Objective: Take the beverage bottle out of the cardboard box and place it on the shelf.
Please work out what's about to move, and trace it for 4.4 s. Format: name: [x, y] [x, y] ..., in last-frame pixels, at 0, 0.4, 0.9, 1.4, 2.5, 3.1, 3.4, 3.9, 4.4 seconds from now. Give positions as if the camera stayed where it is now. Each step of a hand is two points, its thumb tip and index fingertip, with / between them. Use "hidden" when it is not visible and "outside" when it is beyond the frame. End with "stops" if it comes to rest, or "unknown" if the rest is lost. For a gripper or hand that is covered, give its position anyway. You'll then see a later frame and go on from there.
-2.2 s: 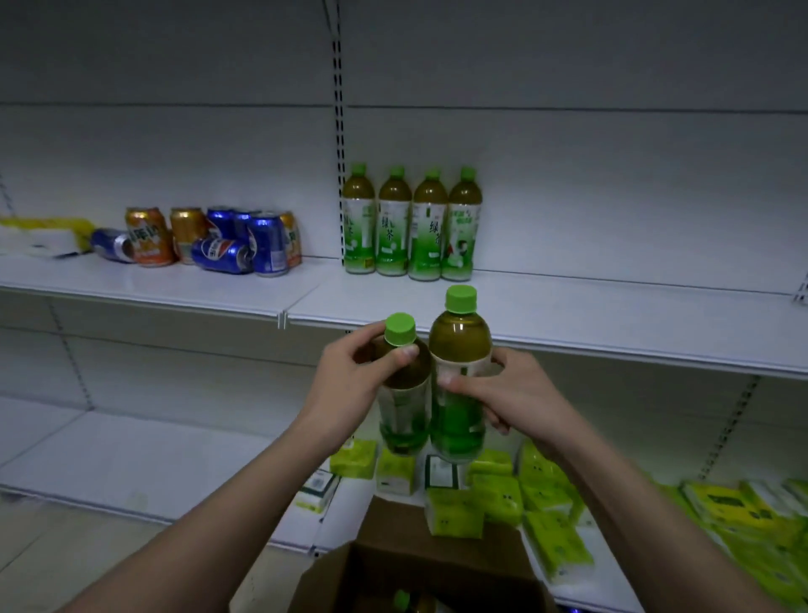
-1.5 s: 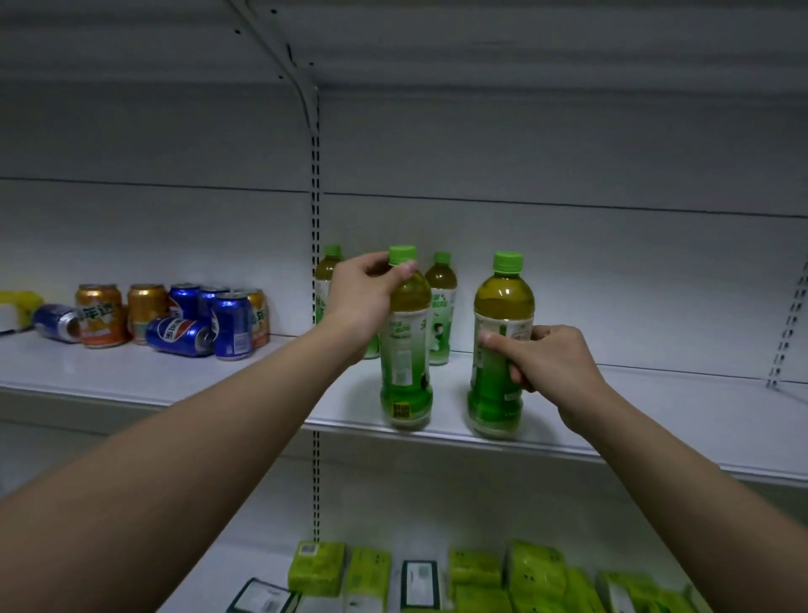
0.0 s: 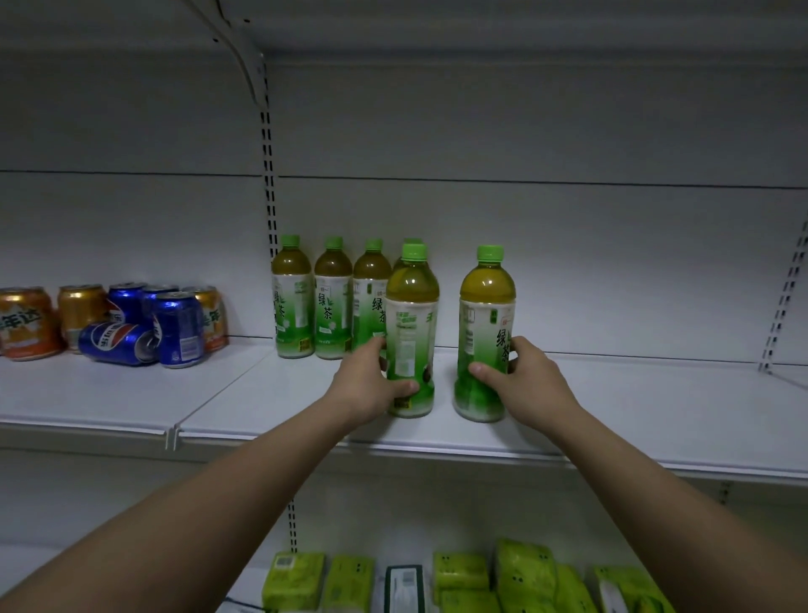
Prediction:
green tea bottle: [412, 334] [438, 320] [445, 307] stops
green tea bottle: [485, 335] [490, 321] [485, 308] stops
left hand: [420, 381]/[399, 342] [443, 364]/[428, 340] [449, 345]/[429, 333] [447, 352]/[429, 334] [373, 495]/[374, 497] outside outside outside outside
right hand: [469, 362]/[491, 348] [476, 346]/[494, 336] [474, 329]/[492, 325] [478, 336]/[493, 327] [415, 498]/[427, 507] outside outside outside outside

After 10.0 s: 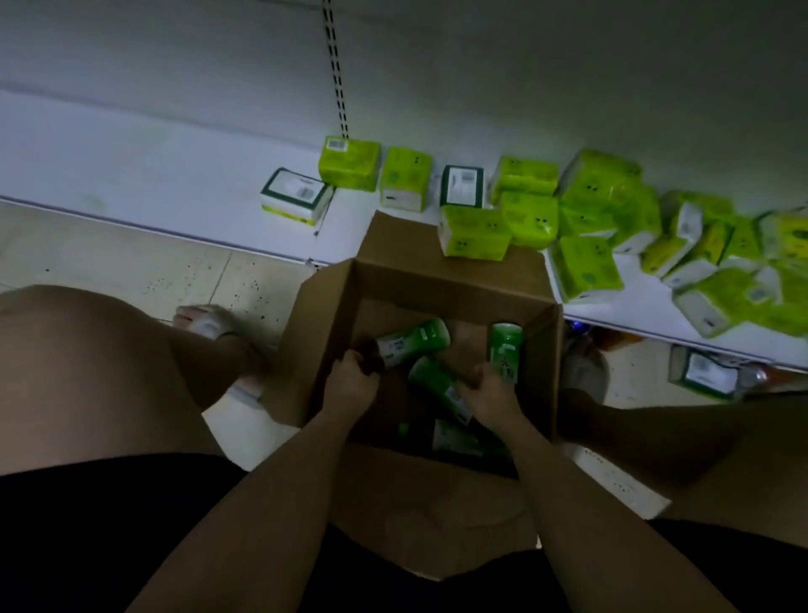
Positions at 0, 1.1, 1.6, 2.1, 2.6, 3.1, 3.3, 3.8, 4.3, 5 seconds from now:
green tea bottle: [401, 345] [407, 350] [414, 334] [375, 349] [393, 334] [398, 320] [400, 273] hidden hidden hidden
green tea bottle: [448, 396] [458, 400] [449, 401] [451, 378] [426, 349] [456, 336] [481, 294] outside hidden hidden
left hand: [375, 372]/[361, 360] [372, 384]/[369, 378] [385, 350]/[378, 338] [389, 341]/[377, 330] [409, 327]/[396, 318] [411, 284]/[396, 284] [416, 222]/[398, 220] unknown
right hand: [451, 382]/[461, 382] [482, 416]/[489, 400] [481, 429]/[492, 425] [445, 371]/[458, 361] [417, 340]/[427, 326] [465, 310]/[470, 302] [504, 255]/[505, 249] unknown

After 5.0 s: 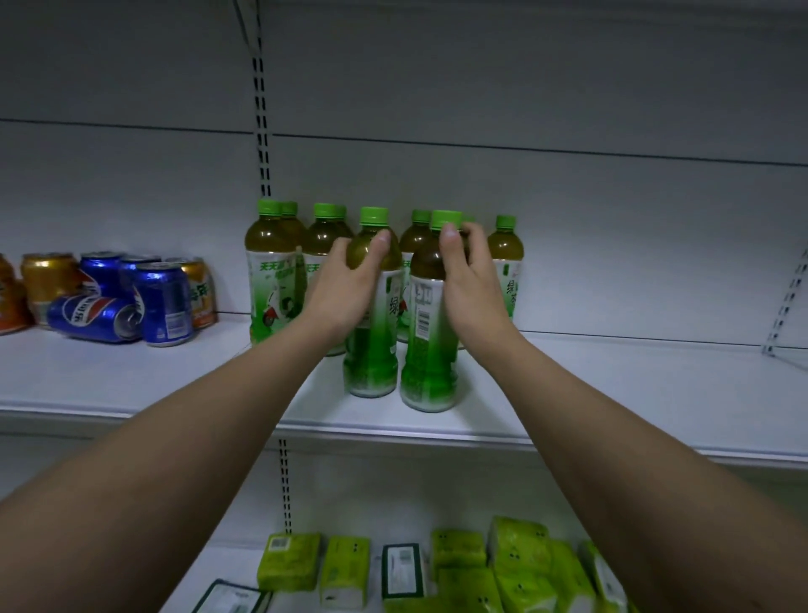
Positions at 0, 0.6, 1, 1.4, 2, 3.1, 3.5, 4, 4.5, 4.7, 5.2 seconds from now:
green tea bottle: [372, 307] [371, 298] [364, 286] [364, 282] stops
green tea bottle: [434, 313] [426, 307] [408, 291] [407, 285] [414, 267] stops
left hand: [389, 229]/[355, 231] [379, 365]/[346, 336] [369, 342]/[350, 328] [367, 339]/[341, 328] [370, 528]/[383, 518] outside outside outside outside outside [381, 593]/[368, 569]
right hand: [447, 222]/[440, 223] [407, 351]/[432, 312] [395, 327]/[416, 306] [394, 324]/[418, 304] [423, 437]/[419, 448] outside outside outside outside outside outside

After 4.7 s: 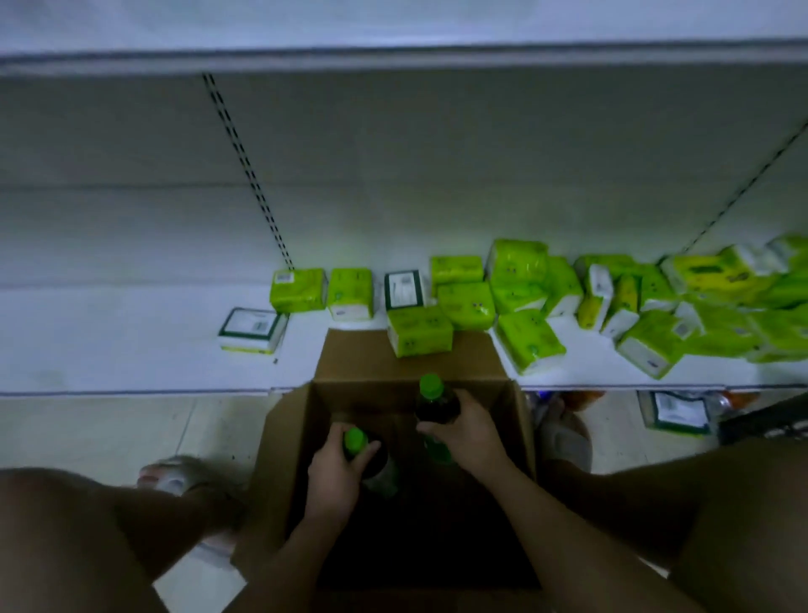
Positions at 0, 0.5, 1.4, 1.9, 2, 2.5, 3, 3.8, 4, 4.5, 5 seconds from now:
green tea bottle: [372, 465] [353, 333] outside outside outside outside outside outside stops
green tea bottle: [437, 418] [452, 353] hidden outside outside outside outside outside stops
left hand: [378, 444]/[362, 441] [353, 266]/[337, 247] unknown
right hand: [415, 428]/[437, 400] [424, 343]/[451, 303] unknown

